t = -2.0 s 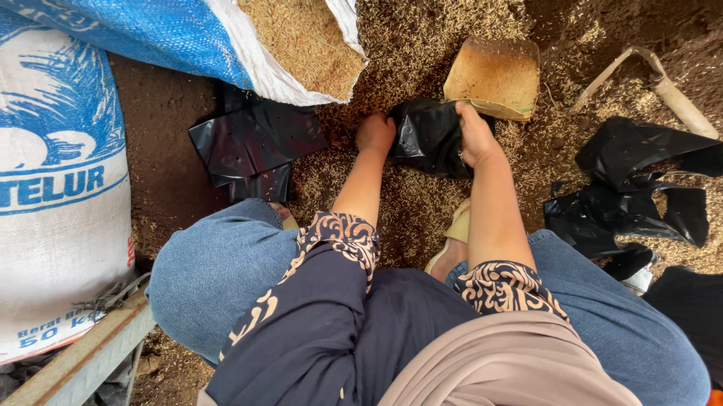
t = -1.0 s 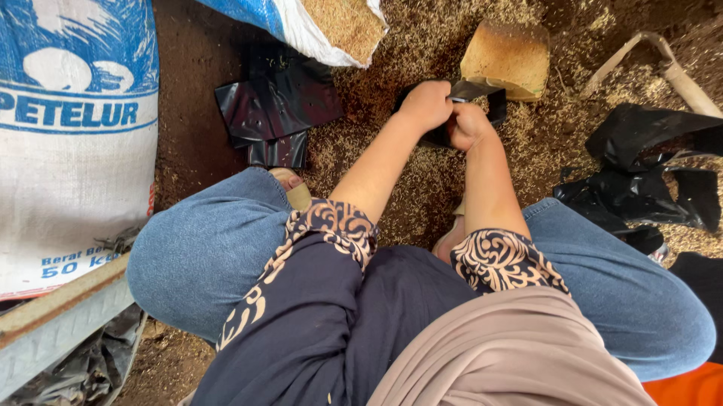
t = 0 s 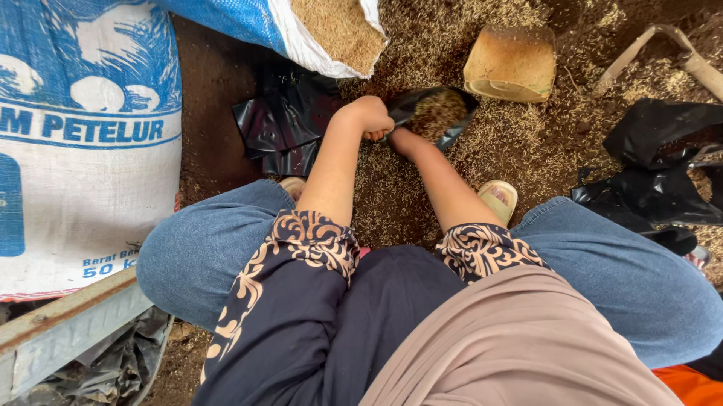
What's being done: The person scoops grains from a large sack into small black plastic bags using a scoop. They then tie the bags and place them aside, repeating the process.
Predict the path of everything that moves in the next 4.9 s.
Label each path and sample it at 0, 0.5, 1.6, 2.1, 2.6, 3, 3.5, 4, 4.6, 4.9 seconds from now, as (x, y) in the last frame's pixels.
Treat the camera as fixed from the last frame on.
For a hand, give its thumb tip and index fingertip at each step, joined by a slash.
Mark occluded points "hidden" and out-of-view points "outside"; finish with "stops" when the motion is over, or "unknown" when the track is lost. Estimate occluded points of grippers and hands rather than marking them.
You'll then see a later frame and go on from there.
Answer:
black plastic bag: (432, 117) (425, 113) (427, 117) (419, 121) (433, 125) (431, 122) (437, 121) (435, 114) (416, 117) (408, 105)
left hand: (392, 126)/(378, 133) (426, 82)/(427, 64) (397, 111)/(393, 105) (416, 94)/(414, 90) (451, 148)/(452, 145) (436, 138)/(438, 134) (420, 112)/(417, 110) (409, 88)/(405, 86) (419, 145)/(403, 162) (396, 121)/(397, 135)
right hand: (376, 131)/(373, 140) (457, 95)/(461, 95) (467, 95)/(459, 92) (415, 113)/(417, 97) (425, 151)/(427, 137) (419, 137)/(423, 126) (409, 132)/(410, 116) (395, 115)/(399, 109) (428, 99)/(429, 70) (434, 86)/(436, 86)

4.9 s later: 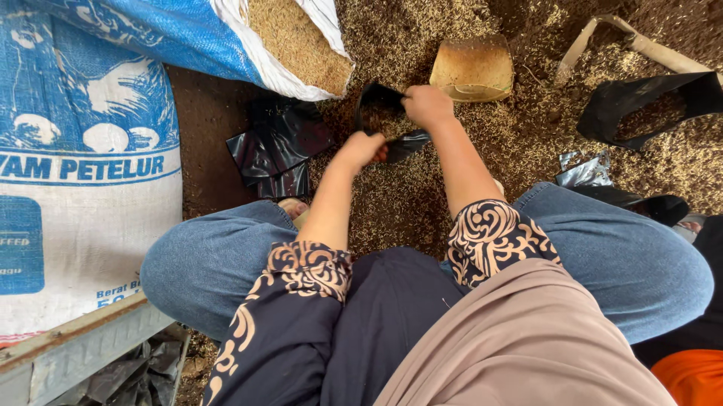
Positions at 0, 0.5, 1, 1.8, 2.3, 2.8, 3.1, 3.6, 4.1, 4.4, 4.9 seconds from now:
black plastic bag: (390, 122) (386, 136) (389, 131) (399, 132) (399, 136) (400, 143) (401, 137) (399, 138) (404, 137) (399, 130) (485, 128)
yellow plastic scoop: (472, 69) (472, 69) (472, 69) (467, 70) (466, 71) (433, 66) (454, 50) (422, 88) (451, 56) (447, 61) (447, 61)
left hand: (382, 138)/(385, 150) (367, 149)/(356, 150) (358, 128)/(352, 132) (370, 110)/(352, 110) (377, 98)/(370, 99) (390, 104)/(375, 97) (387, 125)/(382, 98) (376, 100)/(371, 99) (379, 131)/(355, 128) (364, 139)/(354, 144) (417, 87)/(412, 95)
right hand: (409, 101)/(412, 102) (409, 117)/(424, 109) (427, 105)/(429, 102) (463, 80)/(465, 81) (458, 81)/(485, 96) (431, 84)/(459, 72) (452, 64)/(480, 38) (436, 116)/(442, 36) (449, 72)/(472, 73) (431, 133)/(443, 142) (517, 124)/(511, 134)

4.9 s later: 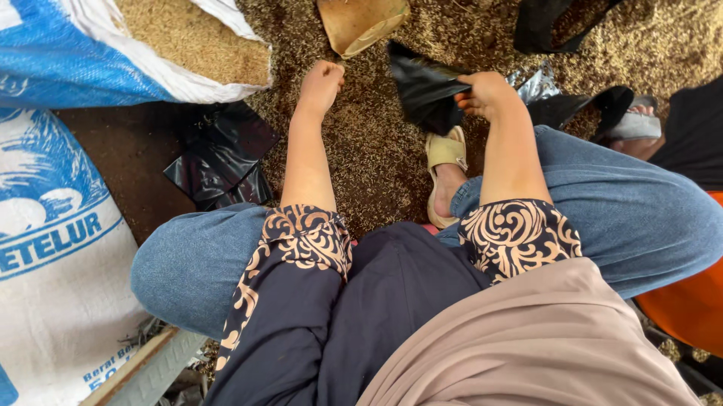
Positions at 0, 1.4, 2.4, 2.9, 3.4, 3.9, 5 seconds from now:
black plastic bag: (429, 90) (548, 68) (573, 83) (575, 83) (561, 94) stops
yellow plastic scoop: (361, 20) (361, 20) (361, 20) (361, 20) (361, 20) (361, 20) (366, 36)
left hand: (341, 68)/(340, 77) (355, 93)/(356, 96) (364, 96)/(364, 99) (354, 101)/(355, 103) (315, 121)/(295, 106) (320, 99)/(304, 94) (291, 104)/(263, 99)
right hand: (462, 78)/(458, 89) (527, 37)/(537, 13) (522, 46)/(521, 40) (511, 90)/(522, 70) (427, 77)/(448, 63) (331, 99)/(325, 73) (378, 52)/(416, 39)

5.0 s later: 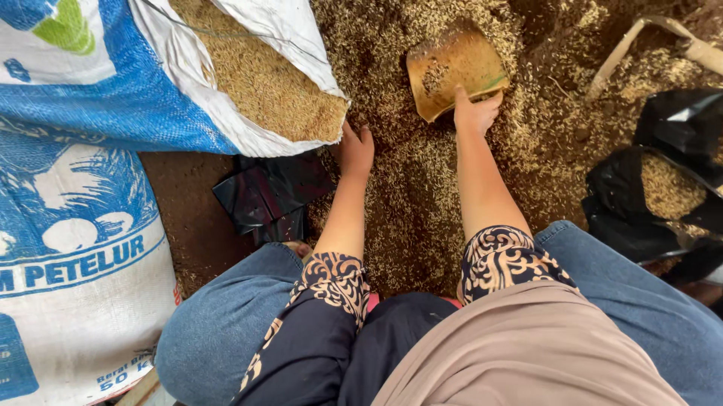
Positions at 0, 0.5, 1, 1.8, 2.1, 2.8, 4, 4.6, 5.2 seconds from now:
yellow plastic scoop: (456, 71) (515, 85) (518, 98) stops
black plastic bag: (273, 189) (273, 189) (273, 189) (273, 189) (273, 189) (273, 189) (273, 189) (286, 204) (331, 173)
black plastic bag: hidden hidden hidden hidden hidden hidden hidden (292, 195) (334, 174)
left hand: (364, 125)/(338, 115) (332, 62)/(308, 61) (342, 72)/(315, 76) (359, 49)/(323, 36) (361, 32)/(329, 22) (376, 100)/(370, 87) (362, 172)/(338, 145) (321, 175)/(318, 172) (336, 168)/(341, 166)
right hand: (466, 92)/(510, 87) (523, 51)/(561, 6) unknown

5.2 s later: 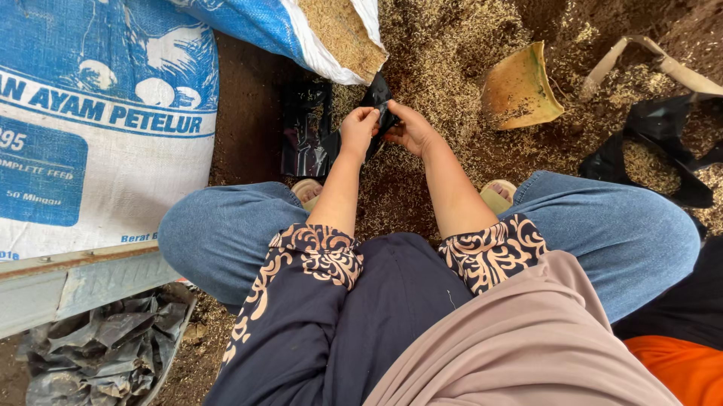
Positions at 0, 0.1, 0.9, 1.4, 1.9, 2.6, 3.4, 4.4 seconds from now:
black plastic bag: (375, 104) (378, 103) (388, 87) (437, 79) (463, 80) (408, 33) (284, 136) (284, 136)
black plastic bag: (373, 115) (376, 116) (386, 101) (391, 115) (418, 122) (406, 146) (416, 87) (406, 81)
left hand: (375, 111)/(379, 113) (381, 106)/(384, 108) (369, 93)/(372, 90) (356, 103)/(363, 103) (409, 123)/(402, 123) (404, 146)/(394, 146) (377, 99)/(368, 102) (400, 72)/(408, 67)
right hand: (392, 105)/(386, 111) (388, 110)/(385, 110) (415, 84)/(409, 83) (473, 79)/(482, 79) (512, 70)/(519, 71) (448, 13)/(449, 10) (452, 72)/(452, 73) (409, 63)/(413, 55)

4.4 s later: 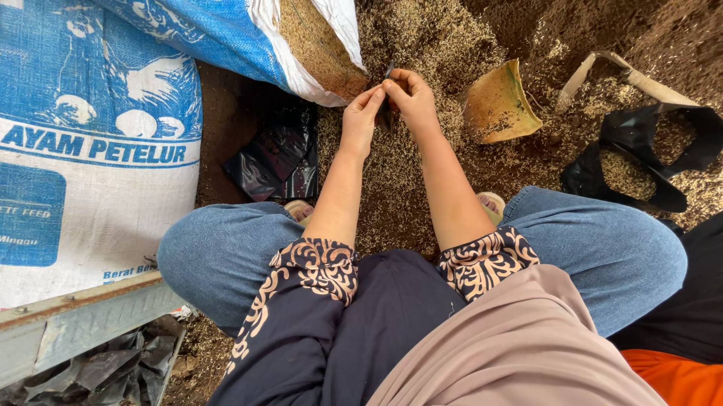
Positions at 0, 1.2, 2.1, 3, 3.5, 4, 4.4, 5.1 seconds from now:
black plastic bag: (386, 99) (401, 102) (394, 86) (393, 120) (398, 131) (391, 79) (395, 79) (408, 89)
left hand: (380, 91)/(387, 85) (383, 108)/(387, 105) (371, 106)/(369, 106) (374, 99)/(361, 95) (370, 100)/(367, 99) (347, 87)/(379, 94) (380, 101)/(382, 83) (389, 118)/(403, 99)
right hand: (388, 82)/(391, 74) (416, 89)/(407, 83) (415, 92)/(415, 92) (408, 101)/(410, 95) (414, 94)/(412, 90) (422, 90)/(408, 92) (406, 78)/(408, 77) (440, 65)/(430, 85)

